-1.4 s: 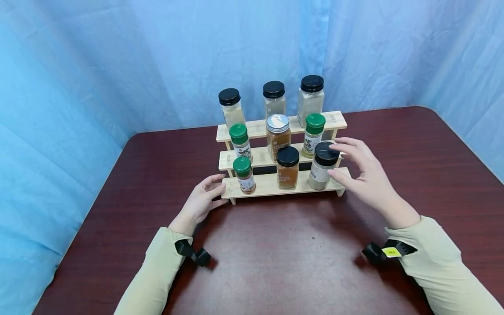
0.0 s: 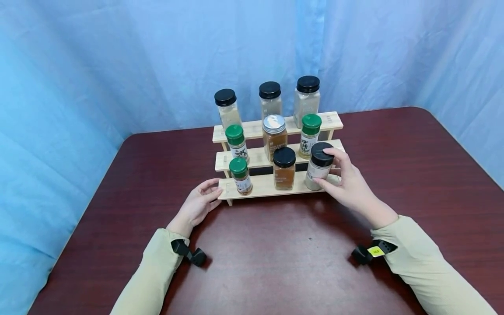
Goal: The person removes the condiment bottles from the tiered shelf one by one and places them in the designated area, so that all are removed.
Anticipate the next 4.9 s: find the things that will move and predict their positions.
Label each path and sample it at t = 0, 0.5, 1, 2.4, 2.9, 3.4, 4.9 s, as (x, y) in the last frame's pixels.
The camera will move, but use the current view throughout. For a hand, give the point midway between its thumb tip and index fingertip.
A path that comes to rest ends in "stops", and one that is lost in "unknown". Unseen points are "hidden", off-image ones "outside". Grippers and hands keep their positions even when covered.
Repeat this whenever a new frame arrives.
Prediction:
round black-capped jar of grey-beige spice with white label: (319, 167) (323, 168) (351, 163) (365, 137) stops
right hand: (323, 165) (328, 165) (359, 159) (370, 130) (370, 130) (372, 127) (319, 161)

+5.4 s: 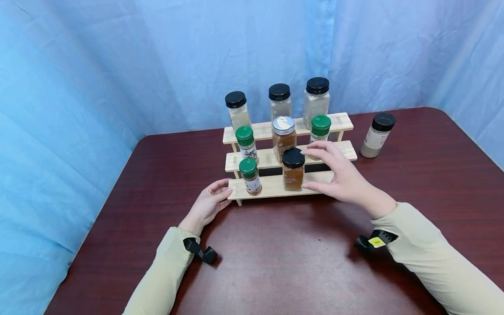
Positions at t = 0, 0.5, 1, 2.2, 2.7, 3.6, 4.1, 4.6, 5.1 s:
square black-capped jar of orange-brown spice: (293, 171) (293, 171) (293, 171) (293, 171) (303, 172) (366, 166) (390, 162) (406, 156) (409, 150)
right hand: (308, 168) (301, 172) (300, 172) (300, 170) (310, 170) (376, 163) (400, 157) (416, 147) (420, 143)

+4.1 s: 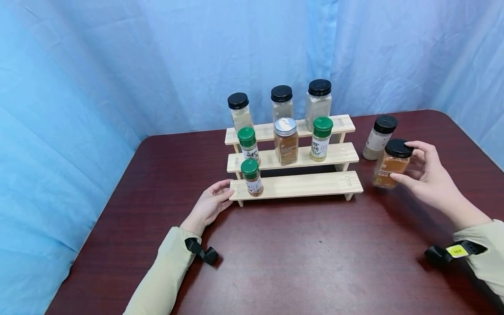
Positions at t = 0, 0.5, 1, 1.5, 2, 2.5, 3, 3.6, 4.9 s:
square black-capped jar of orange-brown spice: (392, 164) (408, 158) (411, 152) (409, 150) (409, 146) (407, 143) stops
right hand: (402, 159) (418, 150) (422, 145) (421, 145) (421, 142) (419, 138) (418, 136) (418, 134) (403, 130)

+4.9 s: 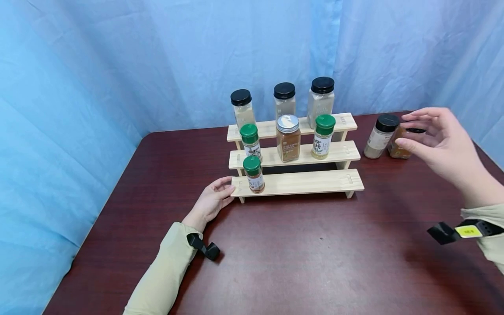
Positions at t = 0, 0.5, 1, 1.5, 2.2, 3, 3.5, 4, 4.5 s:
small green-capped bottle of red spice: (254, 175) (254, 175) (254, 175) (254, 175) (254, 175) (254, 175) (255, 175) (260, 179) (271, 185)
right hand: (405, 128) (356, 146) (312, 161) (279, 171) (262, 177) (258, 175) (259, 173) (265, 176) (276, 181)

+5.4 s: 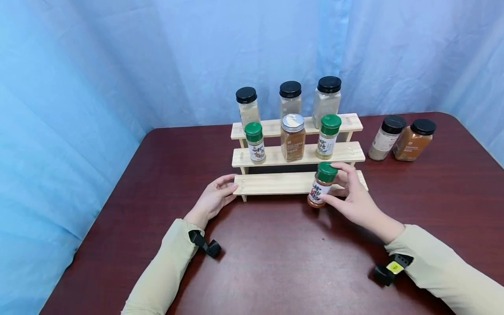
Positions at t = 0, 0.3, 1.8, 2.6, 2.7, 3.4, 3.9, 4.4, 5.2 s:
small green-capped bottle of red spice: (322, 186) (342, 184) (425, 169) (440, 158) (441, 158) (444, 149) (442, 144) (443, 142) (445, 141)
right hand: (330, 180) (350, 179) (434, 160) (451, 153) (452, 153) (453, 144) (453, 140) (453, 138) (457, 133)

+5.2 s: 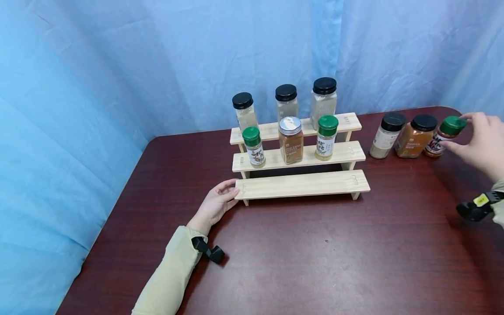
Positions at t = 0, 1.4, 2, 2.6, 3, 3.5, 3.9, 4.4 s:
right hand: (459, 127) (424, 125) (377, 133) (351, 135) (343, 138) (335, 140) (332, 141) (330, 140)

